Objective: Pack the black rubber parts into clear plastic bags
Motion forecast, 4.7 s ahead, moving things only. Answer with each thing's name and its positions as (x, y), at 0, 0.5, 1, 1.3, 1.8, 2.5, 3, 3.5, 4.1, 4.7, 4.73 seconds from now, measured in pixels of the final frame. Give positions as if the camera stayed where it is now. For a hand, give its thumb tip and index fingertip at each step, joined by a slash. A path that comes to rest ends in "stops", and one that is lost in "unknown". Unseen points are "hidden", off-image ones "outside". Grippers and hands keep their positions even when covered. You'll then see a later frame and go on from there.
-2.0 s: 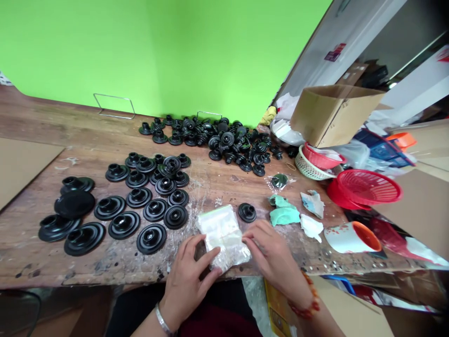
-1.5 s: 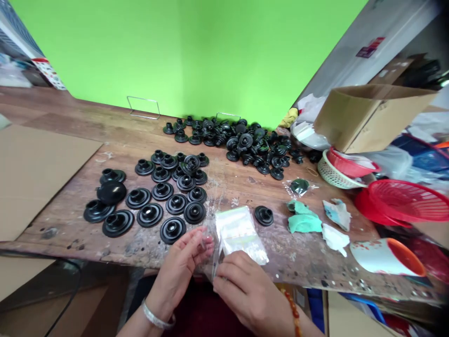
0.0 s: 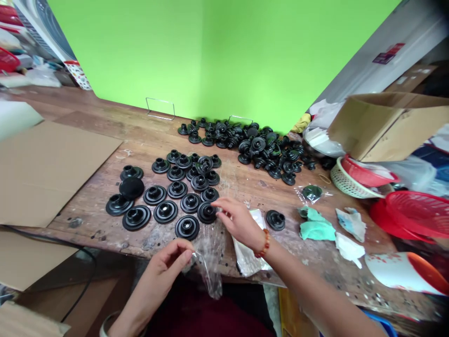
black rubber part: (207, 213) (207, 222) (221, 242) (213, 241) (211, 247) (218, 261) (271, 203) (273, 194) stops
clear plastic bag: (208, 266) (215, 255) (229, 283) (218, 287) (222, 270) (220, 263) (275, 201) (276, 194) stops
stack of clear plastic bags: (250, 247) (250, 247) (250, 247) (250, 247) (250, 247) (250, 247) (250, 247) (250, 247) (257, 240) stops
left hand: (194, 250)/(194, 258) (215, 254)/(223, 253) (221, 240)/(218, 242) (213, 234)/(208, 235) (212, 238)/(206, 246) (213, 259)/(213, 263) (220, 244)/(222, 232) (234, 262)/(241, 254) (237, 260)/(244, 246) (197, 239)/(203, 238) (194, 241)/(198, 239)
right hand: (217, 214)/(208, 208) (217, 216)/(219, 214) (223, 232)/(227, 235) (227, 245)/(227, 243) (225, 238)/(228, 240) (238, 263)/(237, 269) (287, 200)/(286, 204) (289, 210)/(287, 209) (275, 236)/(270, 244) (211, 297)/(212, 293) (208, 292)/(209, 286)

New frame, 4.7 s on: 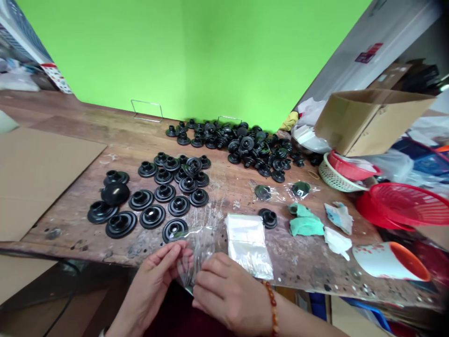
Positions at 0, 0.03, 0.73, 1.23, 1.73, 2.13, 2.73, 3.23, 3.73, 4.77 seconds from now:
black rubber part: (175, 231) (175, 231) (175, 231) (175, 231) (175, 231) (190, 233) (199, 232) (198, 233) (196, 234) (194, 254)
clear plastic bag: (194, 259) (191, 263) (178, 294) (205, 261) (191, 279) (177, 297) (189, 301) (192, 288) (202, 283) (189, 295)
left hand: (180, 243)/(188, 242) (178, 246)/(184, 244) (168, 253)/(171, 255) (196, 251)/(191, 261) unknown
right hand: (194, 304)/(196, 298) (191, 298)/(192, 292) (175, 254)/(173, 249) outside (155, 269)/(148, 257) (187, 233)/(186, 231) (208, 276)/(209, 285) (207, 232)/(191, 230) (198, 235)/(202, 228) (202, 255)/(205, 257)

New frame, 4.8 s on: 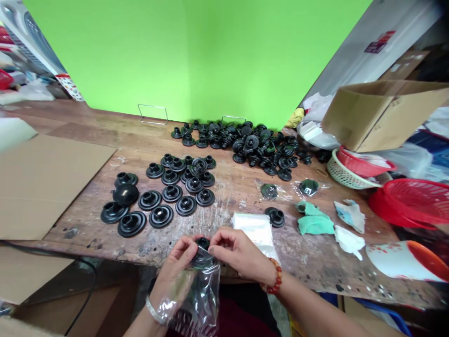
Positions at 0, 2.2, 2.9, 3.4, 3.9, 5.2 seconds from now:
black rubber part: (202, 252) (238, 209) (257, 185) stops
clear plastic bag: (199, 292) (234, 210) (255, 185) stops
left hand: (202, 243)/(193, 250) (268, 189)/(254, 190) (248, 204)/(237, 199) unknown
right hand: (210, 253)/(213, 255) (289, 205)/(285, 200) (341, 203)/(332, 201) (249, 245)/(252, 251) (254, 241)/(254, 248) (222, 280)/(216, 251)

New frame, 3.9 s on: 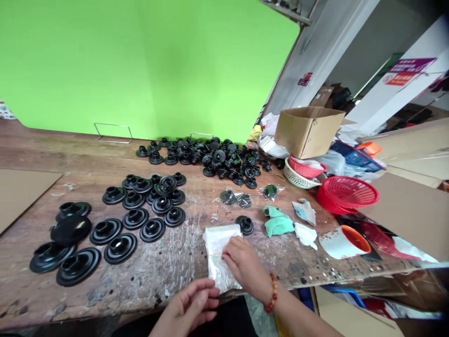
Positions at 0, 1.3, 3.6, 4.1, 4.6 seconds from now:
black rubber part: (174, 216) (174, 216) (187, 255) (184, 261) (180, 262)
clear plastic bag: hidden (190, 298) (194, 271) (180, 309) (179, 308)
left hand: (211, 289)/(218, 284) (187, 289)/(182, 301) unknown
right hand: (226, 256)/(226, 263) (189, 309)/(182, 277) (194, 262)/(200, 256) (190, 262)/(194, 261) (190, 259)/(188, 269)

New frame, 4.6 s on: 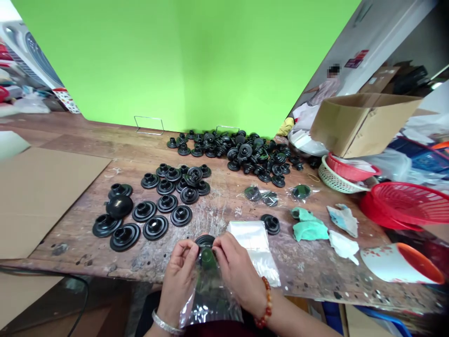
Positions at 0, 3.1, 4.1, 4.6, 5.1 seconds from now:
black rubber part: (206, 247) (205, 276) (233, 201) (241, 195) (241, 195)
clear plastic bag: (208, 288) (213, 281) (233, 202) (241, 195) (241, 195)
right hand: (217, 246)/(215, 255) (205, 250)/(215, 254) (245, 196)/(248, 200) (257, 251)/(255, 251) (247, 252)/(248, 255)

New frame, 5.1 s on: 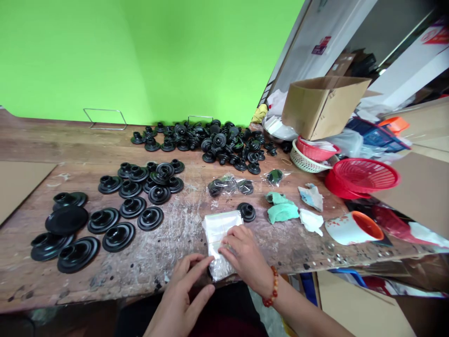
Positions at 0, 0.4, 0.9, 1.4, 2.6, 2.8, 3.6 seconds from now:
black rubber part: (246, 212) (246, 212) (246, 212) (246, 212) (246, 212) (237, 216) (187, 247)
clear plastic bag: hidden hidden (198, 281) (177, 298) (209, 293) (197, 292) (182, 281)
left hand: (207, 284)/(214, 261) (207, 290)/(213, 257) (185, 267)/(207, 259) (176, 268)/(171, 283) (183, 256)/(184, 268) (185, 257)/(184, 265) (179, 267)/(184, 266)
right hand: (222, 245)/(222, 248) (220, 250)/(221, 251) (211, 295)/(202, 302) (179, 295)/(172, 269) (218, 249)/(219, 265) (238, 223)/(229, 222) (187, 255)/(190, 248)

